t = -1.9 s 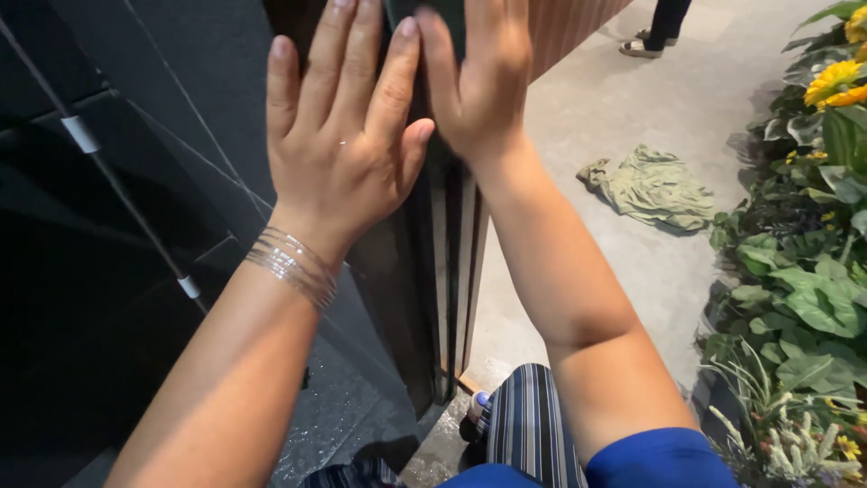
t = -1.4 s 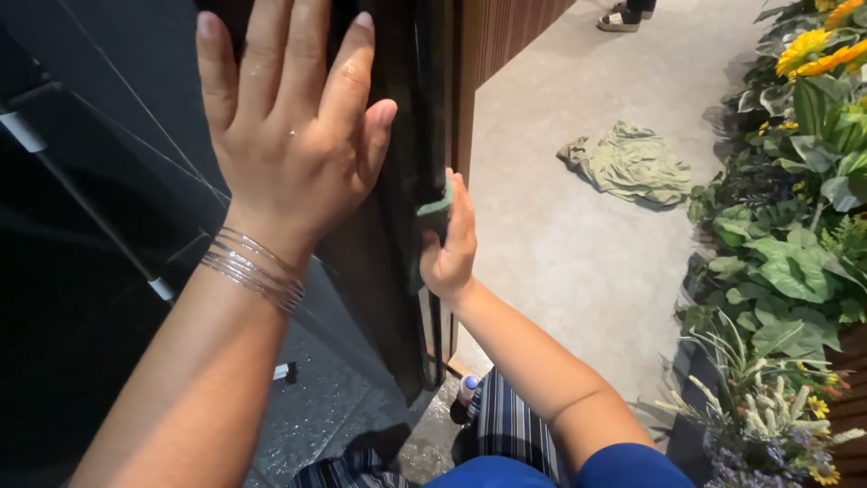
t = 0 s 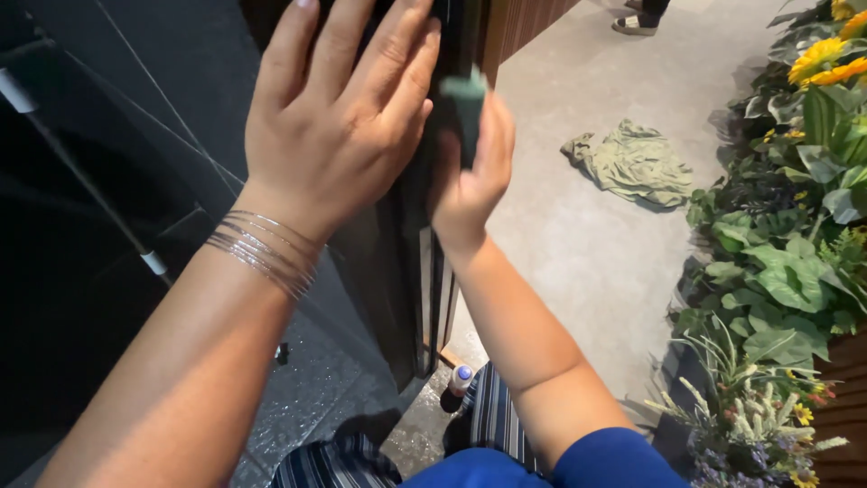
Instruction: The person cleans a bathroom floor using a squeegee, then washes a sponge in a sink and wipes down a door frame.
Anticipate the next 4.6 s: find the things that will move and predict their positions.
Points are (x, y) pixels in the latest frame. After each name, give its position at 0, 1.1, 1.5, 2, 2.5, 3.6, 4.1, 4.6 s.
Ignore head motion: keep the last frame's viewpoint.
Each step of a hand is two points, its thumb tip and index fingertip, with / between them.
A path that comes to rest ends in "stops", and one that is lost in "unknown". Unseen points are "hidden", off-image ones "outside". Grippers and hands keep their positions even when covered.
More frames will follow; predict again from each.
green scouring pad: (463, 111) (445, 206) (444, 102) (441, 180) (439, 151) (451, 190) (463, 46) (431, 176)
left hand: (392, 106)/(411, 43) (393, 88)/outside (387, 65)/outside (419, 59)/outside (423, 62)/outside (433, 111)/(464, 97) (433, 126)/(455, 80) (439, 157)/(458, 90)
right hand: (446, 128)/(472, 92) (436, 210)/(459, 175) (431, 125)/(470, 73) (427, 189)/(460, 152) (422, 167)/(459, 131) (429, 202)/(450, 186) (436, 95)/(470, 57) (426, 189)/(443, 167)

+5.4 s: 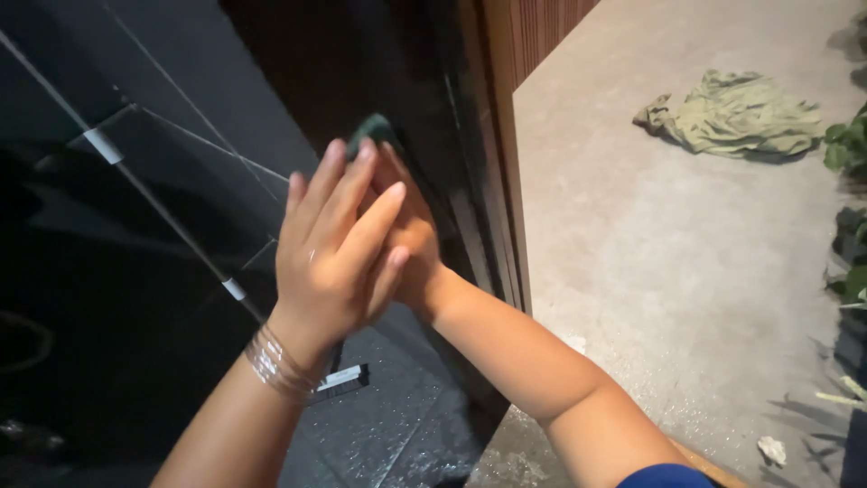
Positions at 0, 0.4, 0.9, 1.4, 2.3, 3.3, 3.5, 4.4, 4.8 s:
green scouring pad: (374, 146) (371, 217) (397, 180) (383, 95) (413, 104) (425, 224) (394, 153) (341, 127) (405, 224)
left hand: (403, 242)/(393, 189) (436, 291)/(396, 218) (452, 202)/(423, 137) (418, 137)/(347, 35) (436, 157)/(418, 80) (473, 248)/(476, 203) (454, 222)/(459, 148) (422, 206)/(420, 118) (446, 268)/(457, 200)
right hand: (340, 223)/(350, 171) (411, 255)/(419, 224) (450, 274)/(460, 237) (451, 279)/(477, 238) (499, 249)/(489, 204) (494, 259)/(483, 207) (477, 264)/(474, 211) (459, 266)/(458, 216) (484, 241)/(490, 195)

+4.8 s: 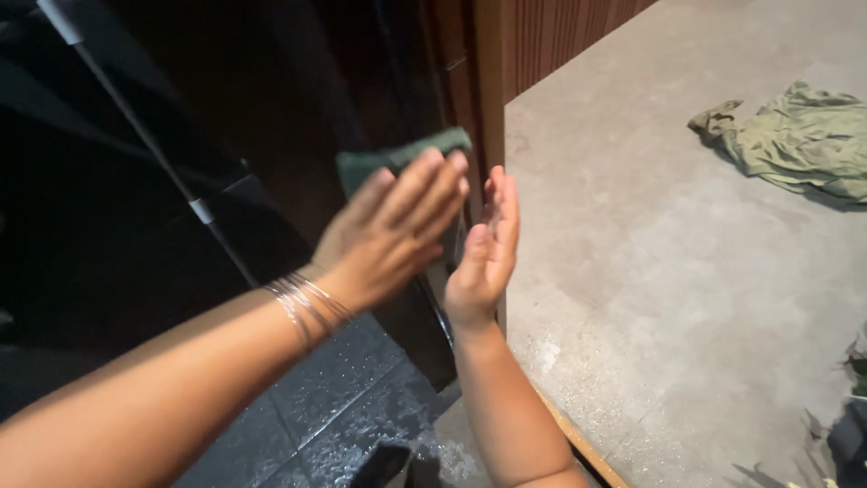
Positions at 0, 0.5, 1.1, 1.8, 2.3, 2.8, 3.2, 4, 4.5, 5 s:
green scouring pad: (404, 183) (392, 84) (322, 130) (362, 195) (416, 146) (340, 105) (401, 202) (403, 244) (361, 119) (390, 225)
left hand: (438, 243)/(465, 172) (391, 151)/(367, 46) (377, 200)/(381, 106) (412, 248)/(446, 186) (458, 191)/(466, 111) (406, 142)/(393, 82) (442, 234)/(443, 200) (436, 274)/(445, 244) (418, 162)/(411, 112) (417, 262)/(431, 229)
right hand: (480, 226)/(506, 176) (480, 233)/(506, 185) (410, 246)/(435, 190) (443, 247)/(469, 188) (472, 235)/(501, 181) (422, 254)/(442, 206) (471, 222)/(483, 172) (484, 239)/(505, 190) (478, 234)/(497, 187) (492, 230)/(510, 190)

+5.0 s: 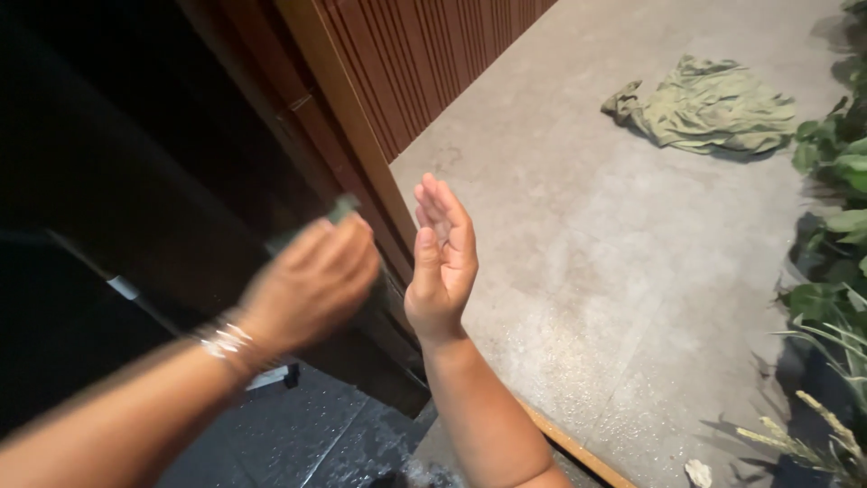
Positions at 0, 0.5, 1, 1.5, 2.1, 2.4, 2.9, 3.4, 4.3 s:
green scouring pad: (325, 244) (342, 216) (295, 120) (363, 249) (345, 211) (334, 210) (345, 195) (308, 162) (252, 95)
left hand: (361, 276)/(368, 240) (396, 246)/(398, 208) (357, 156)/(341, 98) (394, 282)/(408, 248) (396, 243)/(399, 201) (375, 255)/(384, 213) (396, 220)/(386, 190) (355, 216)/(377, 183) (288, 261)/(246, 147)
right hand: (426, 229)/(437, 185) (427, 225)/(445, 182) (425, 225)/(444, 177) (426, 225)/(441, 181) (414, 238)/(427, 182) (416, 250)/(424, 190) (435, 230)/(447, 176) (372, 281)/(380, 193) (263, 142)/(284, 66)

